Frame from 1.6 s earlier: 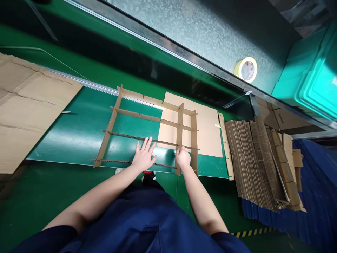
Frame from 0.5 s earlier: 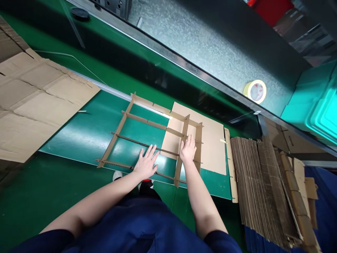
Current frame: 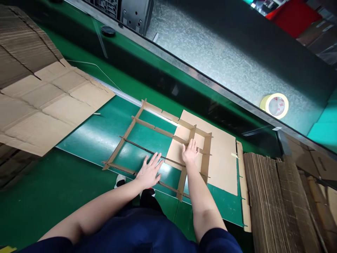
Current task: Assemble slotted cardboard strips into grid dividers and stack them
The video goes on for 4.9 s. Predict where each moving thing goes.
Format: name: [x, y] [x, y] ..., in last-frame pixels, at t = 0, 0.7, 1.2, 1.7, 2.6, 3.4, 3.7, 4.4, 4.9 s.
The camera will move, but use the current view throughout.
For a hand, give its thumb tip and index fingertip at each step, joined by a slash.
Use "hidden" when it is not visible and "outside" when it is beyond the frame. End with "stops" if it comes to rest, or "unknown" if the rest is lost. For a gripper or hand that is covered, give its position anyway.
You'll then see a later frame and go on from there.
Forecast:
cardboard grid divider: [161, 150] [134, 158] [134, 158] [147, 153] [146, 153] [151, 149] [150, 150] [149, 150] [154, 151]
short slotted cardboard strip: [187, 162] [181, 161] [169, 155] stops
short slotted cardboard strip: [78, 122] [65, 117] [167, 135] [174, 152] [170, 150] [167, 150] [166, 152] [165, 153] [163, 154]
left hand: [161, 174]/[164, 161] [62, 126]/[52, 119] [142, 168]/[141, 151] [143, 162]/[144, 149] stops
right hand: [185, 145]/[193, 139] [177, 165]/[185, 156] [154, 159]/[155, 154] [170, 162]/[170, 164] [167, 160]/[169, 161] [171, 141]/[175, 132] [172, 131]/[179, 124] [169, 130]/[175, 124] [169, 131]/[175, 126]

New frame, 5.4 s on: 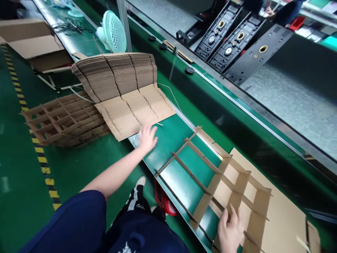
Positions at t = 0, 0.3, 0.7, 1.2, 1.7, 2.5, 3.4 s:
cardboard grid divider: [213, 188] [213, 188] [213, 188] [213, 188] [207, 184] [205, 182] [210, 183]
short slotted cardboard strip: [147, 124] [145, 124] [145, 127] [204, 164] [204, 173] [197, 170] [194, 173]
left hand: [157, 140]/[158, 132] [138, 129]/[138, 121] [141, 134]/[139, 125] [185, 177]/[188, 165] [179, 173]/[185, 162] stops
right hand: [227, 211]/[234, 200] [212, 208]/[216, 197] [188, 189]/[187, 180] [195, 172]/[193, 169] [200, 177]/[199, 178] [194, 174]/[204, 172] [207, 147]/[218, 146]

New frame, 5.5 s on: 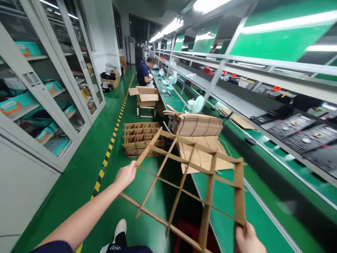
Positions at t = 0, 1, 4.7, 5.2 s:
cardboard grid divider: [185, 184] [144, 126] [180, 144] [180, 144]
short slotted cardboard strip: hidden hidden [209, 171] [214, 177]
long slotted cardboard strip: hidden hidden outside [242, 233]
left hand: [134, 167]/[135, 164] [125, 130]/[123, 131] [215, 175]/[212, 167] [231, 185]/[221, 174]
right hand: [225, 208]/[225, 209] [162, 129]/[164, 129] unknown

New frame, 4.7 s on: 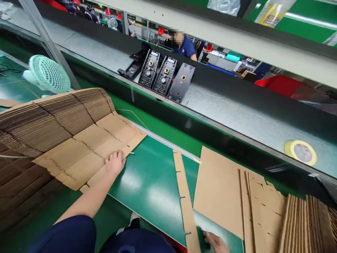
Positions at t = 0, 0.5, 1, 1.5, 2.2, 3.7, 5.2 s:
short slotted cardboard strip: [115, 162] [123, 163] [136, 158] [140, 157] [146, 153] [140, 166] [143, 163]
long slotted cardboard strip: [185, 200] [162, 182] [196, 167] [194, 159] [192, 155] [198, 159] [198, 159]
long slotted cardboard strip: hidden hidden hidden hidden hidden [259, 187] [190, 171]
left hand: [125, 157]/[121, 151] [144, 152]/[136, 147] [145, 151]/[143, 150] [145, 157]/[148, 153] [156, 147]/[158, 137] [137, 169]/[138, 164] [145, 163]/[149, 150]

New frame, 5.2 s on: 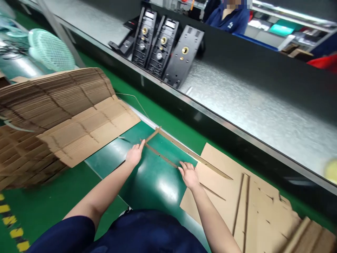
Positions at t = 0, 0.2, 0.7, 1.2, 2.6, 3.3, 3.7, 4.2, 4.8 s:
short slotted cardboard strip: [134, 152] [138, 145] [130, 156] [128, 157] [124, 160] [126, 155] stops
long slotted cardboard strip: hidden hidden [263, 226] [161, 194] [165, 198] stops
long slotted cardboard strip: hidden hidden hidden hidden [248, 221] [153, 200] [151, 206] stops
left hand: [137, 153]/[143, 140] [139, 152]/[140, 140] [117, 169]/[117, 164] [117, 167]/[119, 160] [102, 183]/[104, 176] [98, 183]/[90, 173] [97, 183]/[96, 172] [97, 183]/[99, 172] [98, 182]/[100, 172]
right hand: [179, 167]/[179, 162] [214, 186]/[216, 179] [260, 232]/[261, 237] [164, 195]/[162, 189] [247, 232]/[255, 229] [148, 218]/[145, 203] [147, 225]/[140, 211] [148, 225]/[141, 211] [148, 222]/[140, 211]

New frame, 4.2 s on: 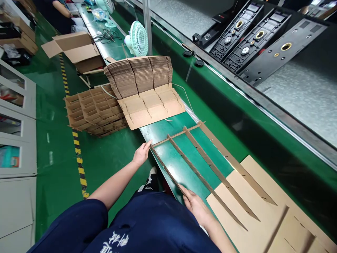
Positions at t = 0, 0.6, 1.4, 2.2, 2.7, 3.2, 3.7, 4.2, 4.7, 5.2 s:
short slotted cardboard strip: [173, 137] [173, 137] [173, 137] [172, 140] [174, 139] [182, 127] [176, 148] [171, 139] stops
long slotted cardboard strip: [237, 165] [237, 165] [237, 165] [237, 165] [227, 164] [217, 163] [216, 171] [217, 172] [228, 161] [232, 163]
long slotted cardboard strip: [220, 176] [220, 176] [220, 176] [220, 176] [219, 164] [206, 159] [206, 171] [209, 179] [209, 179] [219, 172]
long slotted cardboard strip: [205, 184] [205, 184] [205, 184] [205, 180] [209, 183] [200, 163] [198, 176] [200, 180] stops
long slotted cardboard strip: [179, 187] [179, 188] [177, 188] [189, 179] [197, 187] [192, 170] [189, 183] [198, 195] stops
left hand: [149, 148]/[152, 140] [149, 148]/[152, 141] [149, 148]/[152, 144] [151, 152]/[154, 143] [157, 151]/[157, 144] [156, 136]/[159, 131] [207, 122]/[210, 108] [166, 149]/[165, 141] stops
right hand: [184, 197]/[178, 185] [183, 196]/[177, 184] [180, 191]/[175, 183] [212, 207]/[226, 190] [235, 196]/[246, 186] [230, 213]/[227, 199] [241, 213]/[227, 201] [239, 203]/[236, 198] [261, 197]/[257, 191] [240, 193]/[237, 192]

